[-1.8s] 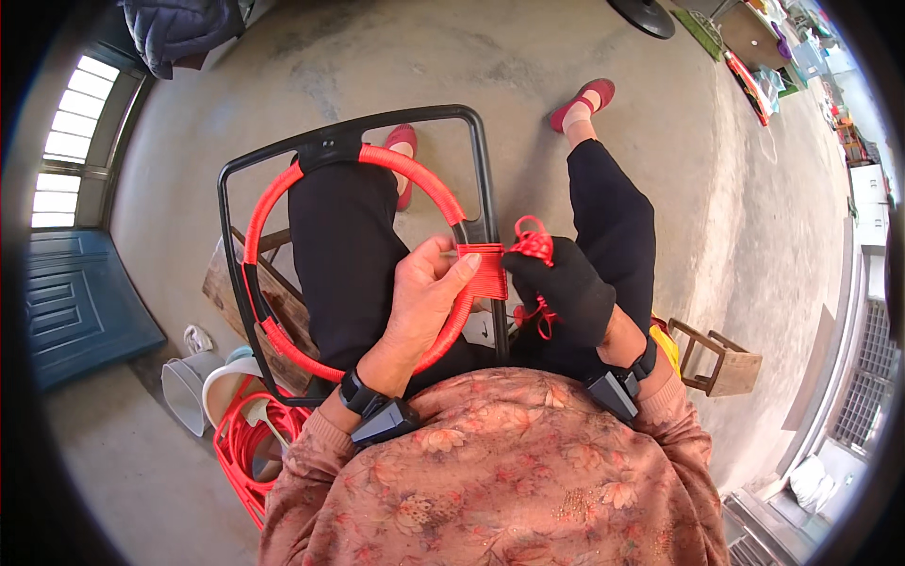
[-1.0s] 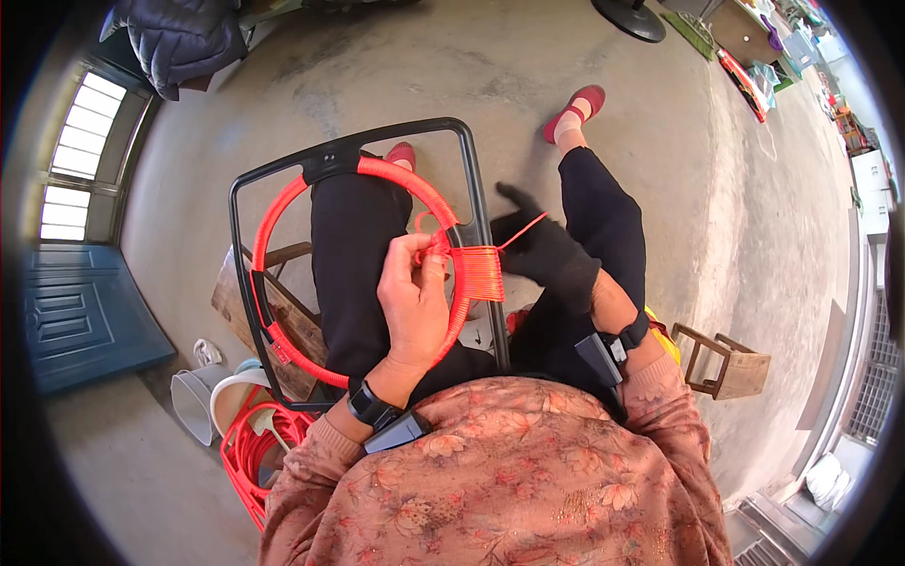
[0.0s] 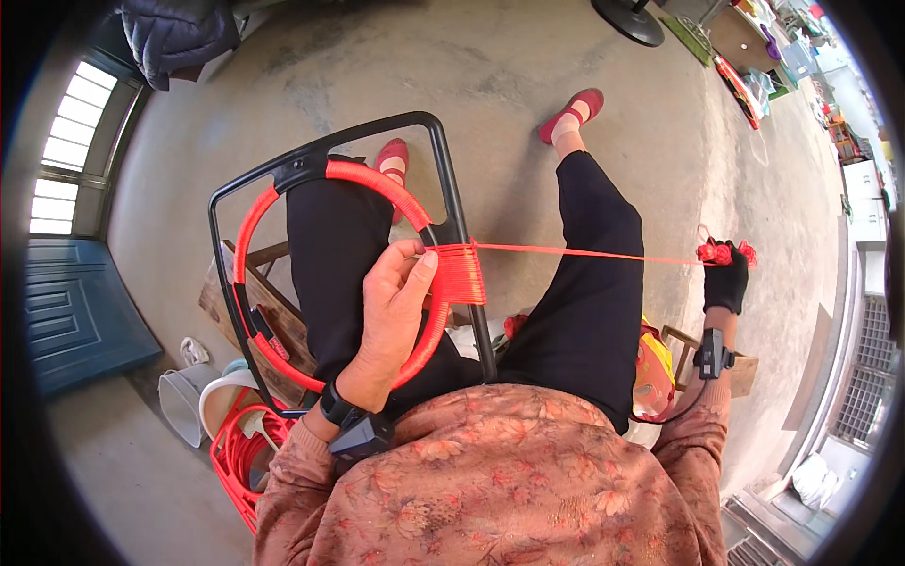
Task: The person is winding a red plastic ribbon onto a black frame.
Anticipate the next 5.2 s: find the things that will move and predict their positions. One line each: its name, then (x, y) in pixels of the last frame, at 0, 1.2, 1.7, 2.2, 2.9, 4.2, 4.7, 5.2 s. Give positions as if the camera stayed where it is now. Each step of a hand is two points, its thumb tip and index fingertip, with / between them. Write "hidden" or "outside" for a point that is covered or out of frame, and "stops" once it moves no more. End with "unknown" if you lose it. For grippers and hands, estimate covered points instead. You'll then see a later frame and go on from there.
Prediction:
bundle of red plastic ribbon: (724, 255) (544, 244) (519, 243) (547, 255) (413, 229) (578, 237) (563, 254) hidden
left hand: (431, 254)/(437, 250) (438, 251)/(452, 257) (448, 253)/(457, 260) (447, 262)/(455, 268) (434, 255)/(441, 236) (439, 259)/(440, 252) (443, 257)/(445, 257) (454, 268)/(467, 264)
right hand: (726, 244)/(722, 243) (549, 206)/(533, 222) (495, 245)/(499, 261) (537, 240)/(529, 232) (509, 222)/(502, 211) (575, 245)/(562, 226) (571, 302)/(557, 279) (481, 311)/(460, 266)

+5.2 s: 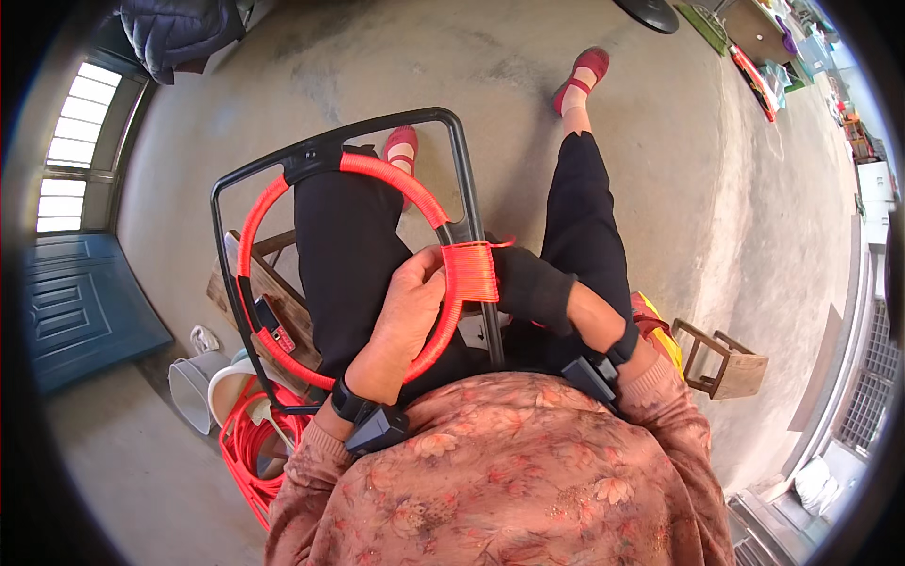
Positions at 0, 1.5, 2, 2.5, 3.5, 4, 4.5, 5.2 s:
bundle of red plastic ribbon: hidden (529, 263) (549, 233) (560, 194) (408, 218) (405, 220) (439, 293) (549, 261)
left hand: (455, 260)/(468, 255) (437, 245)/(444, 244) (442, 242)/(481, 248) (427, 240)/(434, 216) (416, 244)/(417, 226) (414, 245)/(417, 225) (442, 259)/(471, 260) (441, 248)/(446, 239)
right hand: (483, 302)/(462, 257) (516, 246)/(500, 247) (551, 180)/(541, 203) (553, 189)/(561, 174) (494, 212)/(473, 209) (488, 235)/(484, 231) (475, 214)/(464, 210) (546, 228)/(527, 205)

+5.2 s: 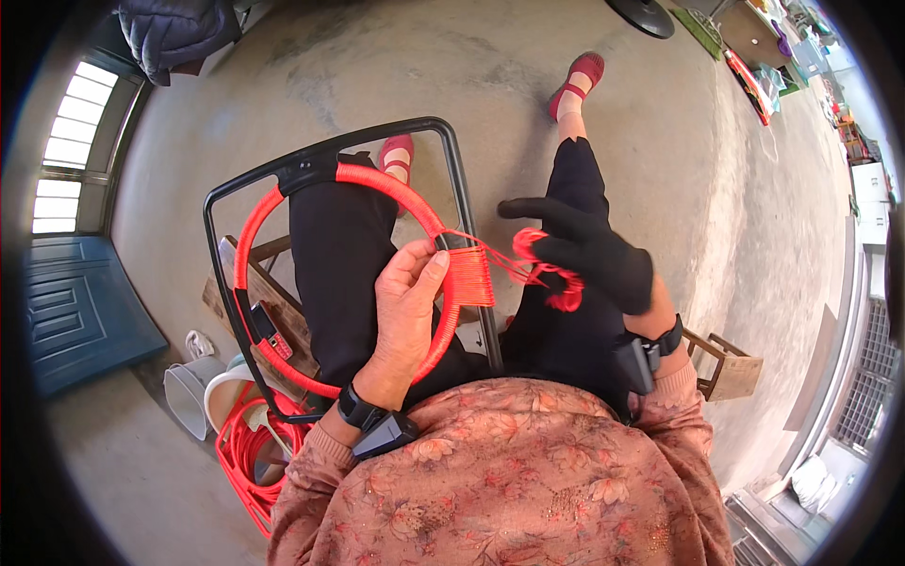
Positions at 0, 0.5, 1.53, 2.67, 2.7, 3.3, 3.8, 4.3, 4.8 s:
bundle of red plastic ribbon: (549, 269) (722, 233) (534, 266) (432, 256) (436, 260) (656, 218) (507, 261) (541, 234) (521, 263)
left hand: (441, 255)/(445, 246) (443, 255)/(447, 243) (447, 254)/(448, 254) (425, 279)/(424, 269) (433, 282)/(431, 272) (438, 250)/(442, 247) (423, 245)/(429, 232) (474, 268)/(479, 253) (447, 256)/(454, 264)
right hand: (546, 236)/(526, 212) (753, 209)/(741, 201) (519, 254)/(515, 259) (454, 252)/(444, 205) (442, 261)/(422, 223) (667, 198)/(657, 196) (501, 257)/(489, 255) (545, 199)/(540, 211) (495, 252)/(505, 271)

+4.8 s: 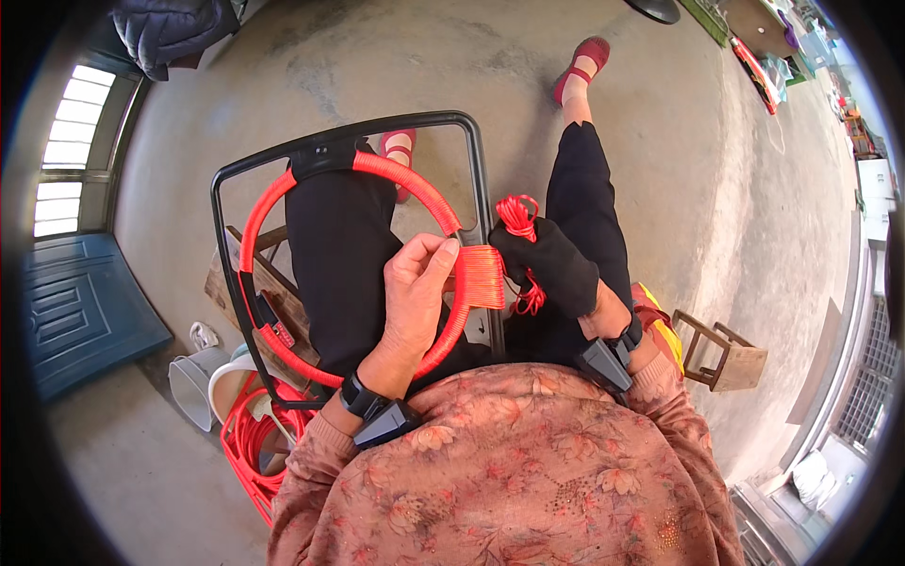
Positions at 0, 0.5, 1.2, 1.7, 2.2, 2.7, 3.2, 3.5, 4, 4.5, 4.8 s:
black frame with red-wrapped ring: (356, 265) (355, 262) (388, 248) (388, 242) (384, 244) (380, 242) (379, 246) (375, 242) stops
bundle of red plastic ribbon: (523, 250) (516, 255) (546, 136) (552, 148) (545, 149) (574, 149) (454, 243) (447, 209) (624, 218) (624, 250) (595, 245)
left hand: (448, 243)/(455, 251) (434, 233)/(443, 244) (480, 237)/(484, 227) (487, 263)/(484, 253) (489, 266)/(483, 260) (483, 245)/(483, 238) (421, 208)/(462, 190) (460, 239)/(472, 219) (467, 231)/(476, 211) (469, 237)/(473, 229) (475, 239)/(475, 231)
right hand: (496, 239)/(507, 258) (492, 240)/(498, 267) (520, 123)/(516, 124) (526, 136)/(526, 137) (519, 135)/(519, 140) (555, 135)/(560, 124) (496, 233)/(466, 202) (535, 242)/(526, 221) (640, 235)/(642, 221) (619, 236)/(605, 217) (572, 244)/(567, 248)

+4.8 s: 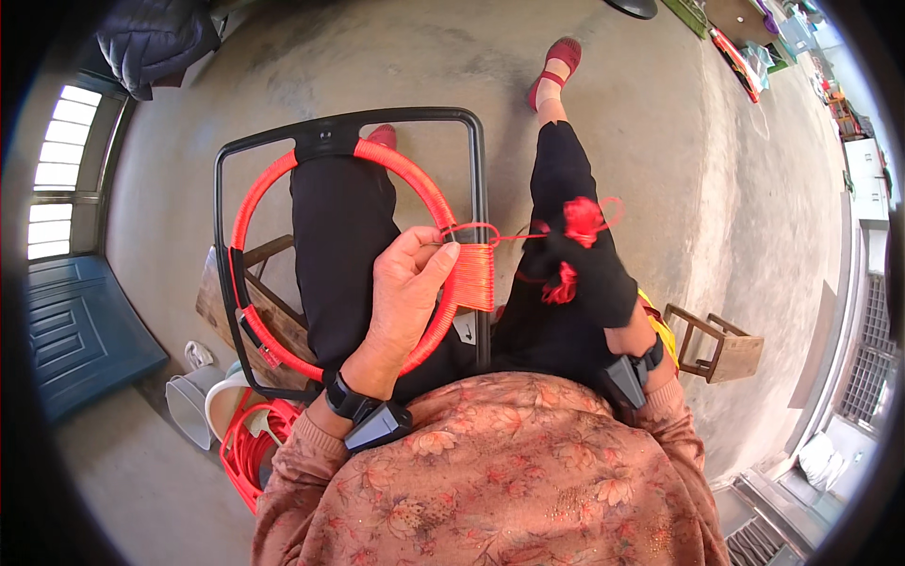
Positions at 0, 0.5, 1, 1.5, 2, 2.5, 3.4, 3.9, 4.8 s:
bundle of red plastic ribbon: (574, 243) (619, 218) (536, 228) (436, 243) (686, 237) (514, 269) (544, 249) (543, 243) (396, 213)
left hand: (451, 246)/(451, 237) (440, 239)/(446, 243) (440, 253)/(451, 245) (411, 257)/(409, 234) (435, 240)/(429, 220) (430, 234)/(436, 224) (431, 233)/(451, 242) (439, 238)/(465, 238) (430, 241)/(436, 220)
right hand: (550, 244)/(546, 248) (620, 263)/(615, 221) (470, 286)/(463, 230) (440, 257)/(419, 215) (694, 228)/(690, 225) (490, 249)/(485, 265) (544, 205)/(528, 220) (541, 197)/(530, 216) (474, 248)/(456, 234)

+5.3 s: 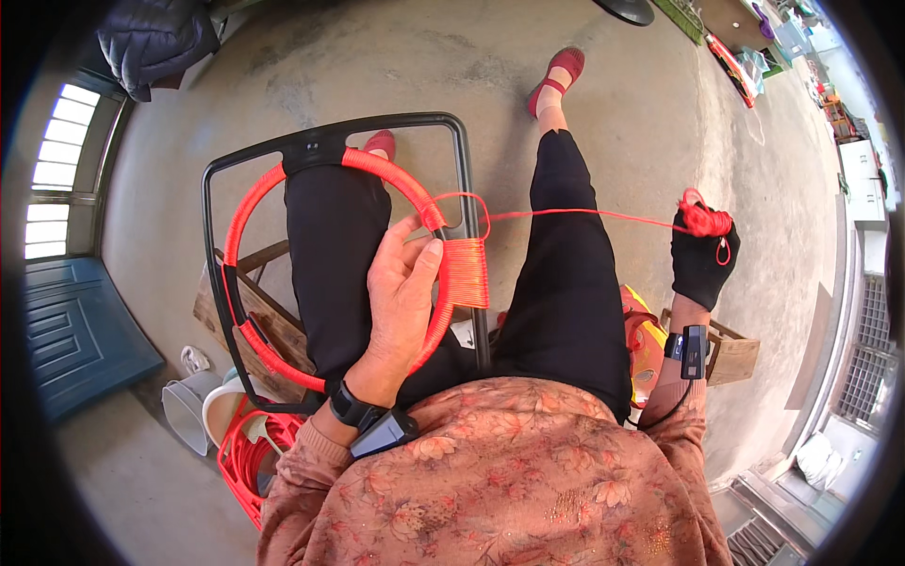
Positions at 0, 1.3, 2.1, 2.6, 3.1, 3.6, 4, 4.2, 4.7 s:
bundle of red plastic ribbon: (704, 222) (561, 245) (498, 250) (444, 256) (669, 217) (525, 283) (545, 267) (543, 264) (558, 267)
left hand: (434, 243)/(432, 217) (450, 251)/(447, 246) (443, 260)/(451, 249) (424, 268)/(421, 246) (433, 241)/(438, 236) (425, 233)/(430, 232) (424, 235)/(427, 229) (446, 246)/(465, 246) (437, 237)/(443, 243)
right hand: (687, 210)/(694, 214) (545, 277)/(529, 253) (461, 289)/(453, 229) (438, 263)/(420, 228) (661, 227)/(673, 213) (510, 236)/(504, 253) (541, 200)/(526, 216) (539, 191)/(527, 206) (536, 209)/(523, 228)

